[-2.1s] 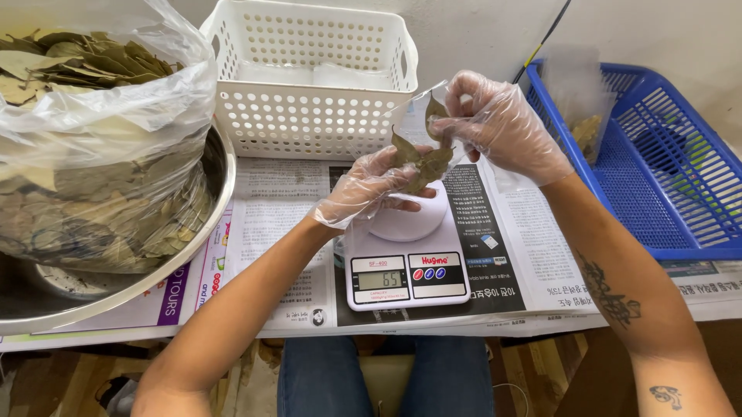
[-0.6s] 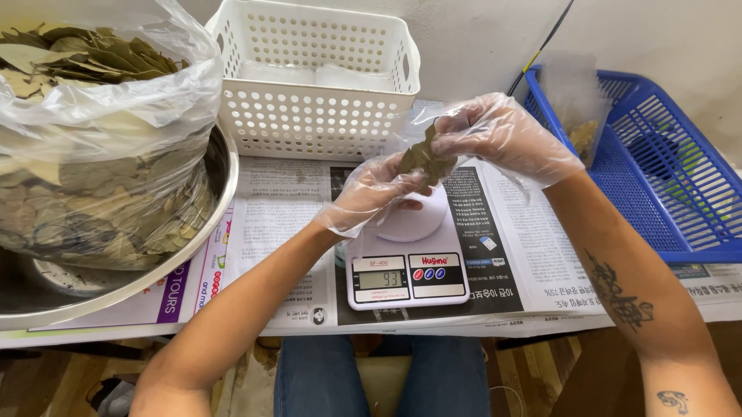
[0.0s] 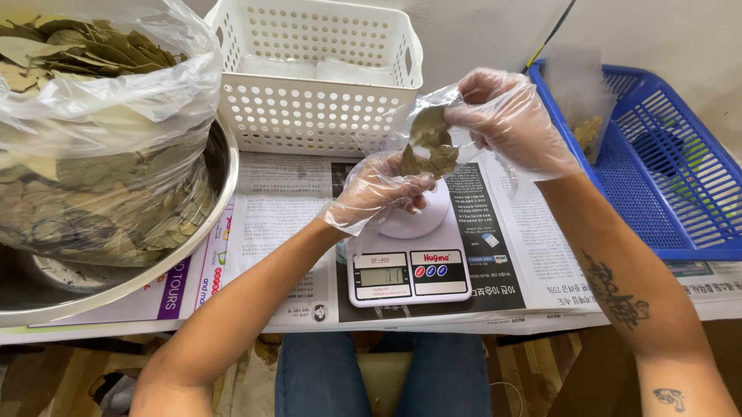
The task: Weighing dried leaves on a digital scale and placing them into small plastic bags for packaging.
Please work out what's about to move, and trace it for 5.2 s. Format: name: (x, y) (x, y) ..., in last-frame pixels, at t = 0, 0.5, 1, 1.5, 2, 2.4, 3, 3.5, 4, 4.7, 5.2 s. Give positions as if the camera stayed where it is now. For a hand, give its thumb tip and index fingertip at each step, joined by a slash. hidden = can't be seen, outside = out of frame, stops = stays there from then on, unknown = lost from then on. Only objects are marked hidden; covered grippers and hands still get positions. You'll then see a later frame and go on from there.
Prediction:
small plastic bag of bay leaves: (430, 141) (420, 148) (418, 144) (407, 152) (415, 130) (404, 137) (409, 129) (412, 130) (411, 130) (436, 164) (408, 172)
left hand: (431, 181)/(430, 177) (436, 187)/(431, 175) (388, 120)/(401, 133) (431, 158)/(421, 143) (412, 157)/(399, 134) (411, 158)/(402, 141) (400, 148)/(391, 137) (407, 153)/(401, 132) (404, 148)/(404, 130) (444, 174)/(435, 154) (407, 148)/(430, 124)
right hand: (444, 116)/(464, 114) (426, 119)/(433, 129) (427, 113)/(429, 119) (421, 141)/(417, 142) (421, 115)/(439, 114) (425, 146)/(420, 136) (437, 126)/(438, 120) (433, 121)/(435, 110) (446, 125)/(464, 87) (429, 114)/(450, 85) (389, 164)/(410, 93)

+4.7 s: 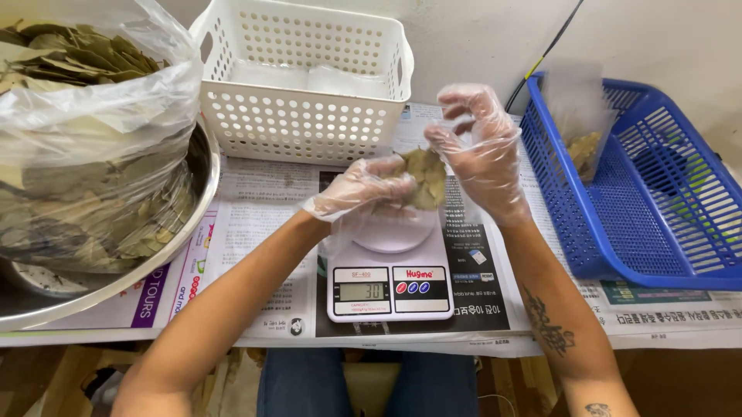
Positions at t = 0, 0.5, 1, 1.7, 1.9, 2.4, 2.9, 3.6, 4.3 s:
small plastic bag of bay leaves: (422, 180) (390, 190) hidden hidden hidden (416, 158) (404, 148) (433, 173) (620, 147)
left hand: (428, 191)/(423, 169) (390, 163)/(417, 138) (394, 200)/(432, 177) (409, 148)/(429, 139) (396, 159)/(410, 153) (391, 164)/(401, 138) (373, 145)/(375, 135) (427, 170)/(424, 169) (610, 121)/(614, 128)
right hand: (414, 129)/(437, 100) (370, 180)/(394, 108) (414, 213)/(410, 190) (431, 235)/(397, 191) (399, 205)/(377, 139) (443, 129)/(448, 101) (411, 151)/(428, 145) (439, 193)/(453, 184) (641, 164)/(650, 163)

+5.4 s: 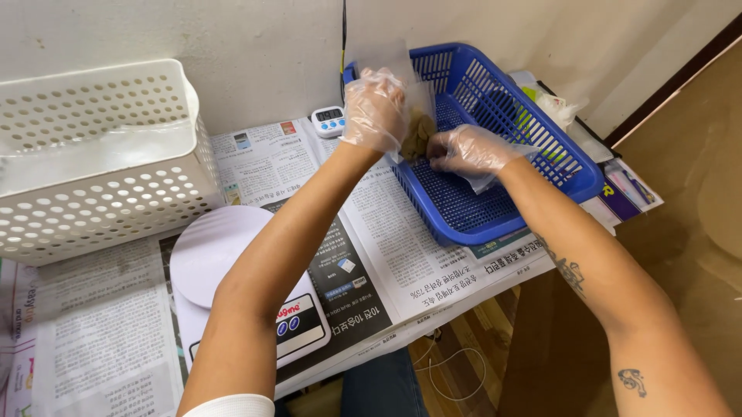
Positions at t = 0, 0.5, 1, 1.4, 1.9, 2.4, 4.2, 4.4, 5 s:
small empty clear plastic bag: hidden hidden hidden hidden (138, 135) (129, 131) (127, 119) (129, 98) (139, 94)
left hand: (397, 99)/(392, 98) (341, 116)/(333, 102) (107, 132)/(90, 124) (113, 143)/(107, 130) (132, 141)/(129, 125) (121, 138)/(120, 120) (82, 103)/(104, 72) (111, 129)/(116, 113) (89, 103)/(69, 65)
right hand: (433, 165)/(431, 158) (430, 138)/(436, 133) (201, 124)/(194, 108) (184, 119)/(184, 113) (148, 118)/(165, 118) (155, 119)/(150, 120) (137, 87)/(123, 89) (116, 55)/(109, 58) (181, 73)/(178, 71)

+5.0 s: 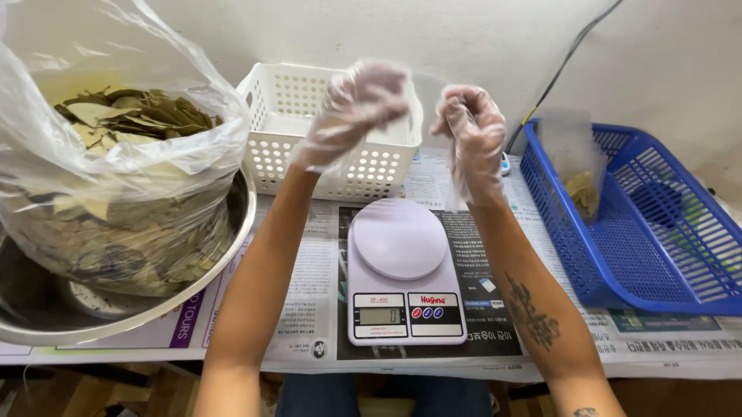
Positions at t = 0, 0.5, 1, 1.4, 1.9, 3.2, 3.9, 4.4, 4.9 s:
small empty clear plastic bag: (422, 104) (416, 187) (408, 218) (402, 222) (417, 212) (403, 214) (403, 195) (396, 191) (414, 203)
left hand: (406, 102)/(404, 76) (416, 177)/(415, 170) (402, 191)/(400, 195) (404, 187)/(398, 195) (429, 203)/(428, 189) (394, 185)/(384, 198) (388, 171)/(386, 155) (426, 221)/(398, 143) (389, 206)/(431, 175)
right hand: (447, 97)/(444, 95) (428, 184)/(436, 157) (424, 182)/(423, 203) (404, 210)/(414, 173) (429, 189)/(430, 207) (412, 210)/(416, 208) (471, 174)/(441, 183) (497, 178)/(410, 163) (490, 178)/(392, 180)

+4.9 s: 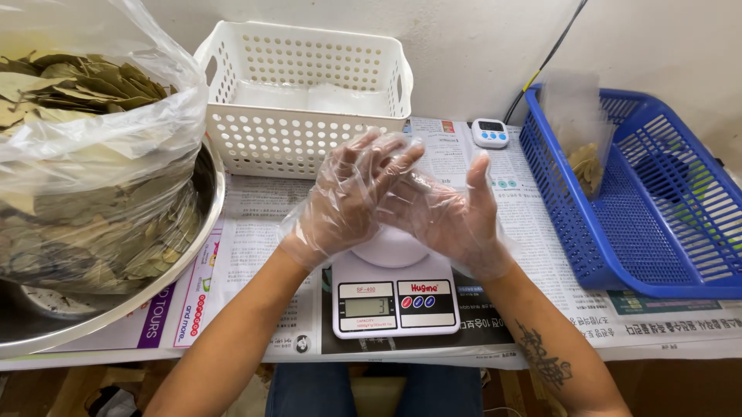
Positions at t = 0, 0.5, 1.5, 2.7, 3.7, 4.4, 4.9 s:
small empty clear plastic bag: (403, 183) (406, 195) (403, 195) (334, 173) (307, 176) (318, 168) (328, 166)
handful of dried bay leaves: hidden hidden hidden hidden (40, 67) (99, 56) (92, 26)
left hand: (377, 186)/(423, 151) (397, 192)/(431, 174) (414, 221)/(444, 171) (333, 197)/(320, 148) (336, 180)/(315, 156) (336, 175)/(305, 122) (340, 176)/(314, 135)
right hand: (491, 154)/(379, 156) (490, 159)/(400, 163) (498, 159)/(380, 155) (354, 166)/(349, 145) (72, 125)/(73, 113) (86, 42)/(75, 39) (106, 16)/outside

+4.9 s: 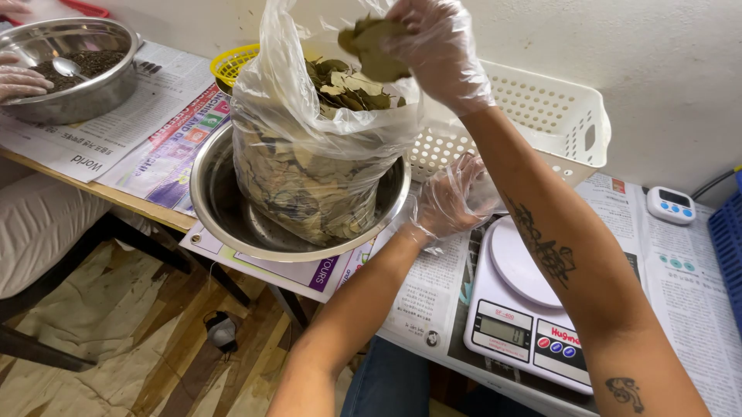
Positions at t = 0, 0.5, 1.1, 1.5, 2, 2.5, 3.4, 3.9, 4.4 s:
small empty clear plastic bag: (487, 191) (490, 195) (491, 196) (544, 199) (523, 205) (528, 200) stops
handful of dried bay leaves: (378, 49) (531, 110) (555, 252) (542, 261) (547, 261) (547, 261) (549, 251) (559, 252) (563, 251)
left hand: (496, 204)/(484, 161) (489, 200)/(486, 166) (487, 201)/(497, 165) (541, 186)/(564, 153) (522, 198)/(539, 165) (524, 190)/(537, 163) (519, 184)/(534, 163) (514, 187)/(522, 156) (519, 183)/(527, 155)
right hand: (387, 43)/(383, 29) (544, 115)/(569, 86) (558, 241)/(560, 215) (552, 240)/(557, 240) (642, 213)/(615, 226) (670, 209)/(641, 222) (531, 260)/(543, 225) (563, 245)/(564, 217) (581, 261)/(558, 218)

